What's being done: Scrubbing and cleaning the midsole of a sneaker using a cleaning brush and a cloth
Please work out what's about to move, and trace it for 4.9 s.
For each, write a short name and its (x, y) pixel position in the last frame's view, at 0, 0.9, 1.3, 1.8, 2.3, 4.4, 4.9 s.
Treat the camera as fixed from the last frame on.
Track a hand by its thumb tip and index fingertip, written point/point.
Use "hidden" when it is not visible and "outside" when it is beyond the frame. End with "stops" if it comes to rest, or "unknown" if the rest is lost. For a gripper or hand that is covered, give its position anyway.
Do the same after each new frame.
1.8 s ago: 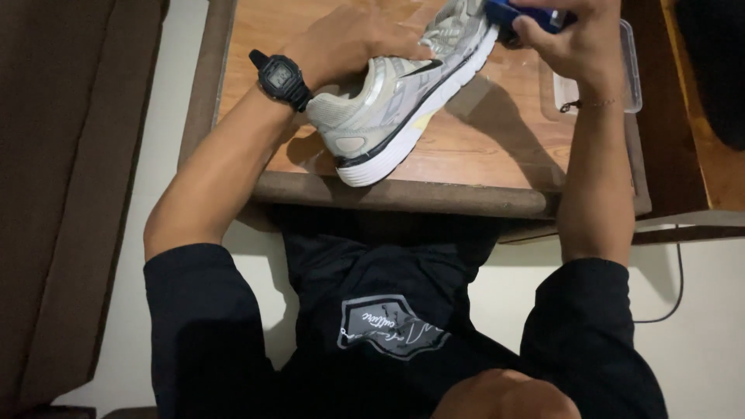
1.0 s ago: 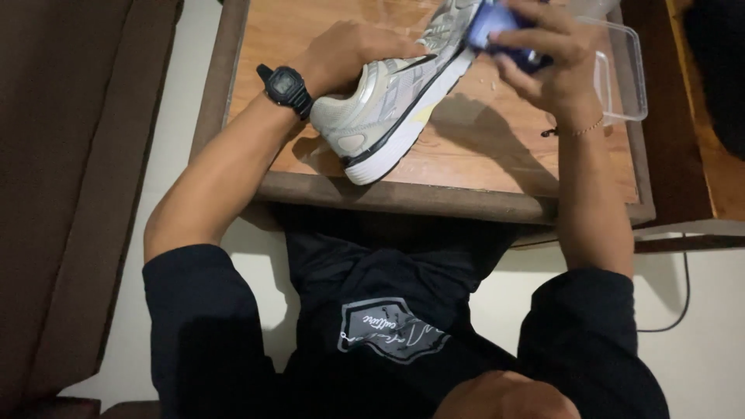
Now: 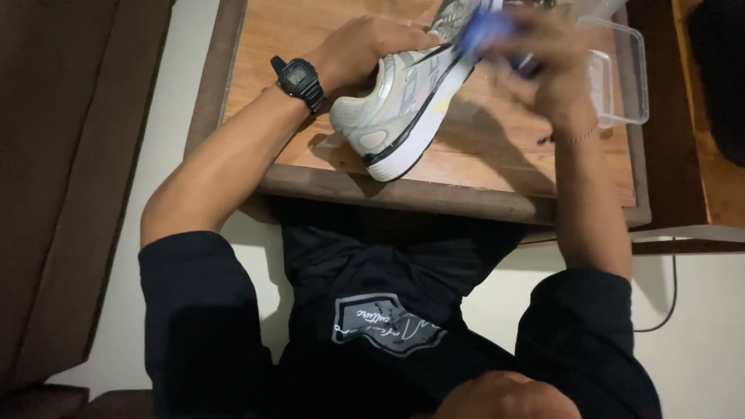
grey and white sneaker: (421, 85) (425, 79) (425, 78) (423, 76) (424, 76) (414, 101) (413, 96)
blue cleaning brush: (498, 41) (478, 81) (451, 115) (436, 101) (422, 135) (533, 34) (543, 24)
left hand: (408, 53)/(439, 46) (403, 55)/(442, 40) (409, 52)/(444, 40) (406, 52)/(444, 36) (394, 53)/(442, 43) (420, 75)/(447, 66) (415, 66)/(444, 66)
right hand: (485, 68)/(483, 50) (464, 113)/(460, 96) (451, 145)/(439, 128) (450, 133)/(430, 116) (449, 150)/(427, 137) (538, 65)/(528, 36) (543, 41)/(537, 21)

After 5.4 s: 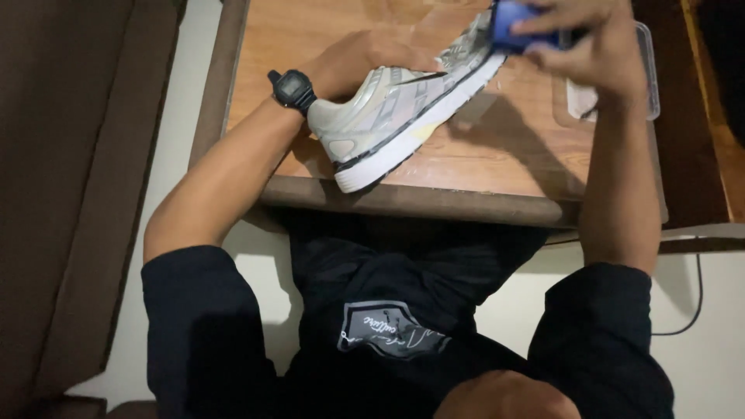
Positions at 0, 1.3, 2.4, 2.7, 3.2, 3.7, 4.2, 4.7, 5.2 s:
grey and white sneaker: (410, 102) (409, 97) (417, 94) (417, 92) (406, 87) (411, 90) (413, 92) (414, 90) (411, 96)
blue cleaning brush: (530, 28) hidden (409, 171) (366, 188) (409, 113) (404, 121) (427, 136) (423, 136) (452, 88)
left hand: (406, 75)/(438, 72) (411, 69)/(435, 61) (412, 67)/(441, 55) (407, 64)/(441, 53) (418, 70)/(439, 61) (425, 62)/(444, 63) (424, 64)/(438, 66) (411, 67)/(438, 57) (424, 60)/(433, 71)

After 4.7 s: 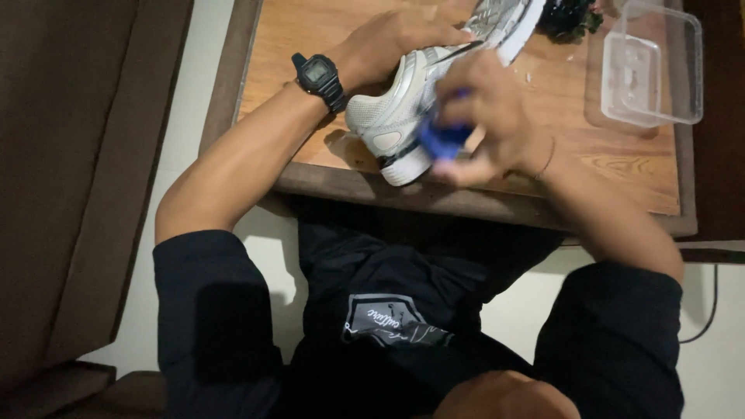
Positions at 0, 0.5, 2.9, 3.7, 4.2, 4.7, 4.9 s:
grey and white sneaker: (440, 77) (436, 83) (440, 88) (436, 92) (440, 76) stops
blue cleaning brush: (448, 128) (483, 77) (543, 10) (498, 50) (431, 150) (454, 108) (443, 134)
left hand: (438, 52)/(470, 42) (454, 45)/(463, 57) (443, 56)/(473, 51) (463, 31)/(461, 53) (442, 56)/(469, 41) (438, 54)/(470, 51) (428, 48)/(473, 42)
right hand: (439, 147)/(449, 110) (464, 113)/(480, 61) (521, 25)/outside (473, 70)/(476, 31) (413, 193)/(398, 160) (434, 130)/(423, 104) (429, 180)/(406, 141)

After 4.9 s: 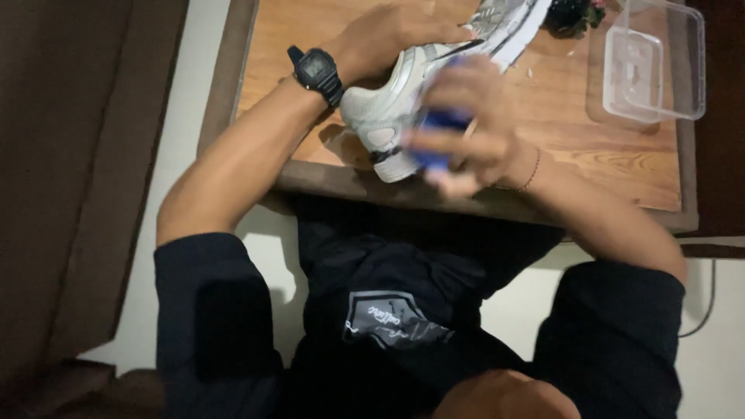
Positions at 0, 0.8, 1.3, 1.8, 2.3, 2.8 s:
blue cleaning brush: (440, 130) (455, 98) (440, 128) (443, 98) (447, 95) (438, 104)
left hand: (424, 44)/(470, 37) (437, 43)/(463, 44) (441, 51)/(471, 41) (429, 46)/(465, 42) (439, 53)/(464, 41) (432, 52)/(460, 43)
right hand: (426, 177)/(402, 137) (442, 144)/(433, 90) (435, 195)/(416, 150) (423, 147)/(419, 89) (431, 137)/(430, 77) (424, 141)/(417, 94)

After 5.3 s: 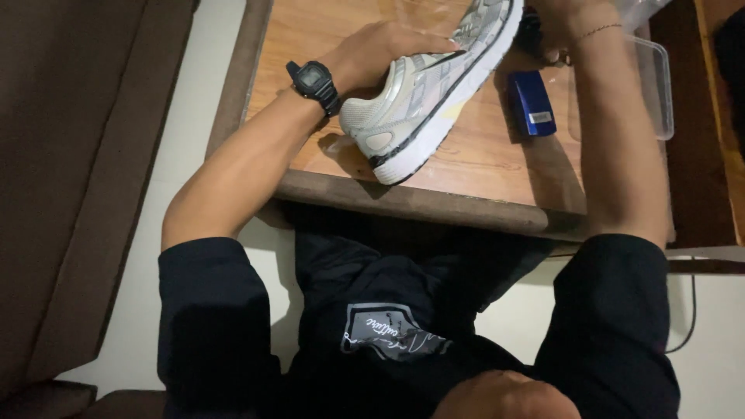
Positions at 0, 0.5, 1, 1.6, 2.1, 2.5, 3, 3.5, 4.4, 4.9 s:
grey and white sneaker: (433, 91) (434, 84) (429, 87) (424, 81) (420, 87) (426, 83) (423, 82) (421, 85) (416, 81) (415, 83)
dark patterned cloth: hidden hidden (527, 19) (465, 114) (436, 72) (440, 104) (432, 128) (474, 79) (451, 119) (460, 107)
left hand: (413, 55)/(455, 49) (421, 51)/(457, 44) (404, 55)/(454, 51) (417, 57)/(456, 47) (415, 60)/(418, 68) (417, 55)/(457, 45) (426, 58)/(451, 46) (432, 44)/(453, 48) (420, 57)/(447, 40) (425, 56)/(448, 43)

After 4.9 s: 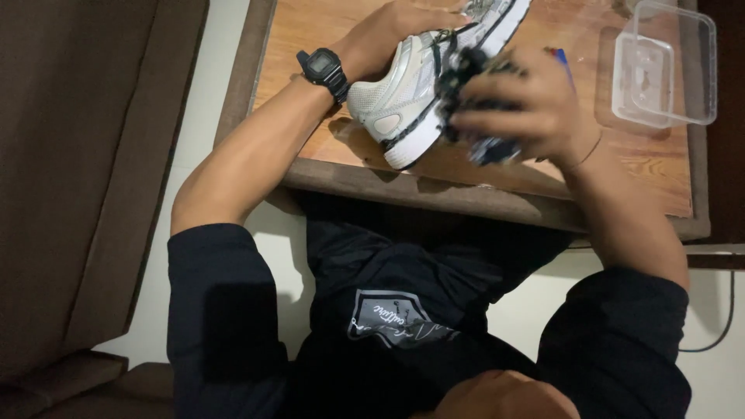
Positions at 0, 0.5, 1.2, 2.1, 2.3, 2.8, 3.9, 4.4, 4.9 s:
grey and white sneaker: (433, 70) (434, 70) (436, 72) (435, 68) (435, 69) (445, 72) (448, 68) (457, 71) (457, 69)
dark patterned cloth: (480, 100) (478, 101) (502, 77) (467, 118) (505, 81) (461, 101) (458, 88) (526, 7) outside
left hand: (444, 39)/(470, 25) (440, 47)/(469, 23) (450, 30)/(472, 25) (444, 37)/(471, 26) (465, 19)/(445, 45) (445, 45)/(480, 38) (444, 45)/(479, 36) (439, 46)/(455, 53) (432, 37)/(482, 34)
right hand: (462, 137)/(461, 118) (454, 137)/(450, 114) (474, 106)/(484, 91) (436, 150)/(446, 132) (471, 107)/(485, 90) (441, 139)/(432, 115) (462, 137)/(439, 105) (506, 33)/(512, 3) outside

